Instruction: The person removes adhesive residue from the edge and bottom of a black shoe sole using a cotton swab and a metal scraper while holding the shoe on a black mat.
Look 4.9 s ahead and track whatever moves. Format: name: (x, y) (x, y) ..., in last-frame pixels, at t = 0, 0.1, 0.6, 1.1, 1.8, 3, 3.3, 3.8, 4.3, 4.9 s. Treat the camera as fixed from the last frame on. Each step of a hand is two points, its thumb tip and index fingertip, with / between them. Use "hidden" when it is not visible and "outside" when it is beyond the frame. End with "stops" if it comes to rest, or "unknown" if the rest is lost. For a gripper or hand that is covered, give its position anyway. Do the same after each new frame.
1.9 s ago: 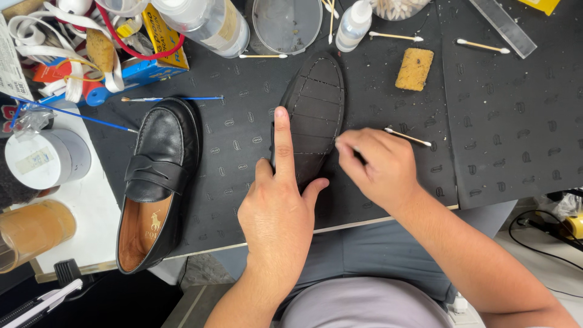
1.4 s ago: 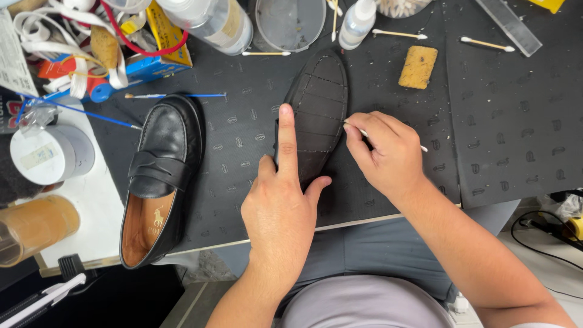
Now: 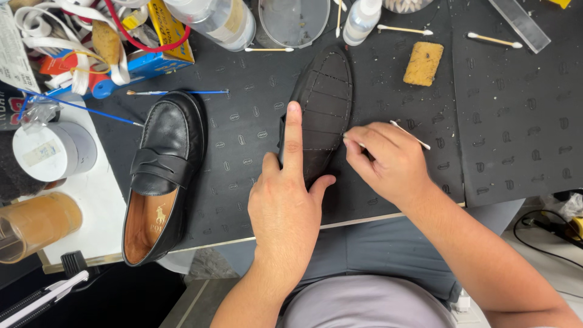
black leather loafer: (314, 137) (314, 139) (313, 138) (312, 138) (307, 140) (306, 141) (306, 140) (308, 140) (284, 138) (291, 143)
thin metal scraper: (361, 145) (362, 142) (375, 130) (364, 153) (361, 153) (362, 147) (363, 142) (363, 149) (372, 132) (380, 140)
left hand: (329, 185)/(287, 107) (328, 187)/(288, 107) (330, 186)/(284, 106) (331, 187)/(281, 101) (331, 185)/(274, 97) (327, 186)/(272, 104) (328, 186)/(274, 103) (329, 187)/(276, 102) (289, 183)/(258, 71) (319, 169)/(277, 86)
right hand: (349, 142)/(349, 137) (350, 140)/(350, 135) (357, 120)/(359, 117) (346, 145)/(349, 141) (346, 144)/(347, 139) (348, 137)/(349, 134) (350, 134)/(351, 130) (351, 138)/(350, 136) (359, 128)/(364, 124) (360, 132)/(360, 126)

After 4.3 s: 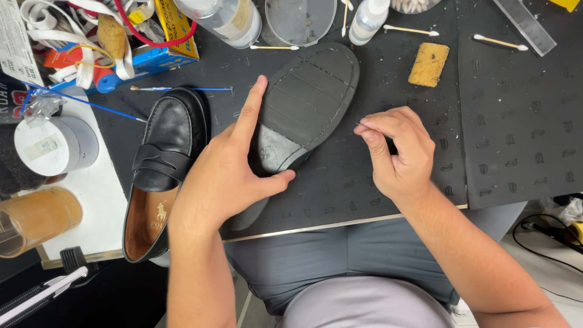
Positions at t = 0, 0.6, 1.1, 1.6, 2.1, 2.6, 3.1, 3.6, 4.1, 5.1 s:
thin metal scraper: (375, 131) (382, 139) (354, 157) (349, 154) (343, 155) (367, 149) (365, 128) (366, 133) (360, 149) (359, 105)
left hand: (291, 180)/(263, 67) (321, 167)/(281, 82) (319, 158)/(261, 80) (319, 161)/(263, 83) (323, 156)/(267, 85) (319, 163)/(267, 85) (318, 161)/(271, 85) (319, 161)/(270, 85) (319, 163)/(273, 86) (311, 138)/(262, 76)
right hand: (362, 126)/(367, 123) (363, 131)/(363, 125) (336, 155)/(336, 144) (336, 151)/(336, 143) (331, 150)/(336, 146) (344, 147)/(350, 142) (354, 127)/(355, 119) (351, 128)/(354, 121) (346, 142)/(350, 137) (341, 103)/(345, 98)

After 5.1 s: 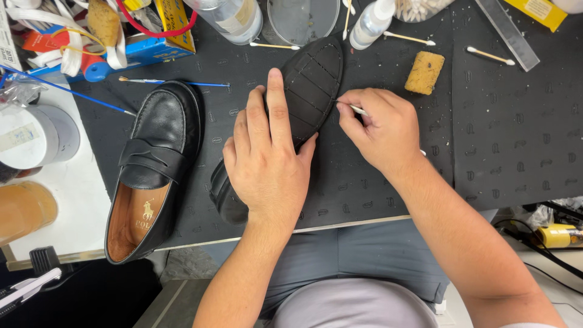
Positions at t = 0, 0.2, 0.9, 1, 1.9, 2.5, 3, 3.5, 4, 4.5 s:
thin metal scraper: (358, 109) (353, 108) (353, 113) (352, 108) (352, 108) (345, 121) (350, 114) (346, 118) (346, 122) (351, 122)
right hand: (341, 106)/(345, 101) (339, 105)/(341, 98) (338, 111)/(340, 104) (340, 105)/(341, 99) (341, 103)/(342, 98) (333, 115)/(334, 112) (335, 109)/(336, 104) (333, 113)/(334, 109) (334, 115)/(336, 113) (340, 112)/(341, 112)

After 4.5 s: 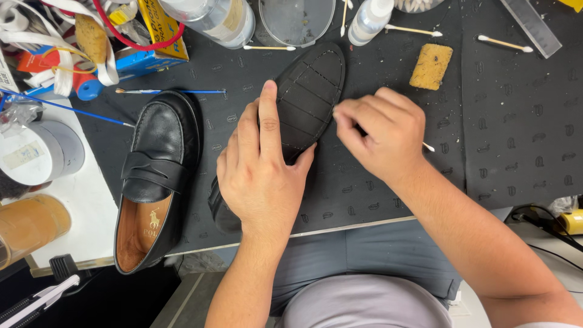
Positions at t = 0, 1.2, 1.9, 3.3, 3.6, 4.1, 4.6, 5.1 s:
black leather loafer: (287, 132) (274, 153) (268, 148) (270, 148) (272, 146) (271, 150) stops
thin metal scraper: (353, 122) (362, 114) hidden hidden hidden (384, 108) (379, 104) (376, 100)
left hand: (308, 149)/(266, 81) (294, 181)/(271, 100) (327, 149)/(307, 78) (328, 150)/(310, 78) (331, 148)/(312, 75) (328, 148)/(303, 75) (326, 147)/(303, 80) (325, 145)/(304, 82)
right hand: (341, 112)/(342, 112) (367, 115)/(369, 110) (364, 77)/(355, 82) (363, 84)/(356, 82) (354, 77)/(342, 71) (362, 97)/(367, 96) (355, 92)/(359, 92) (352, 90)/(356, 89)

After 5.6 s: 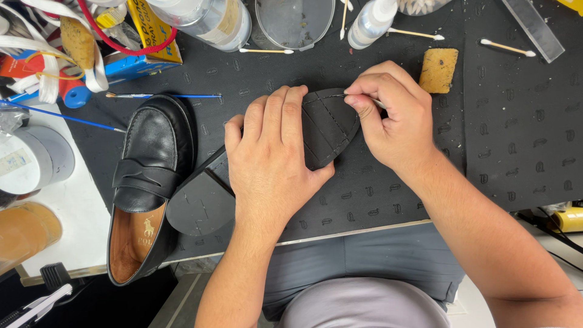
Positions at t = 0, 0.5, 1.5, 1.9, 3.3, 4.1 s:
black leather loafer: (267, 159) (268, 157) (268, 158) (268, 158) (285, 175) (285, 171)
thin metal scraper: (375, 102) (366, 103) (351, 100) hidden (374, 119) (367, 120)
left hand: (322, 154)/(300, 88) (327, 156)/(303, 87) (328, 156)/(302, 86) (328, 156)/(302, 87) (323, 177)/(288, 111) (327, 173)/(288, 110)
right hand: (347, 92)/(351, 92) (348, 102)/(352, 97) (354, 102)/(345, 95) (353, 94)/(342, 87) (352, 108)/(354, 106) (346, 102)/(348, 102)

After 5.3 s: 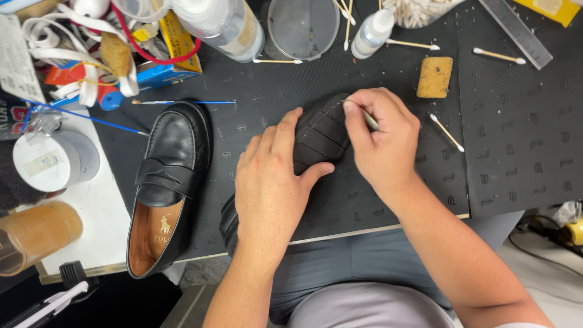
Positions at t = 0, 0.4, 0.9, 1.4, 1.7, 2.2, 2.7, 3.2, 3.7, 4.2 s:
black leather loafer: (293, 168) (292, 167) (293, 170) (292, 168) (293, 169) (295, 168) (299, 181) (305, 153) (320, 105) (321, 85)
thin metal scraper: (369, 118) (367, 121) (367, 122) (365, 120) (370, 117) (397, 123) (407, 165) (404, 190) (404, 178) (378, 164)
left hand: (332, 172)/(294, 109) (333, 170)/(295, 108) (333, 173)/(295, 109) (330, 172)/(294, 109) (332, 172)/(296, 110) (333, 190)/(293, 105) (318, 207)/(367, 148) (355, 193)/(262, 165) (325, 148)/(305, 120) (325, 121)/(311, 88)
right hand: (351, 102)/(352, 102) (348, 105)/(349, 105) (349, 105)/(352, 107) (345, 108)/(347, 106) (348, 103)/(350, 103) (373, 108)/(376, 108) (394, 158)/(395, 156) (390, 185)/(389, 180) (386, 174)/(386, 170) (362, 158)/(364, 155)

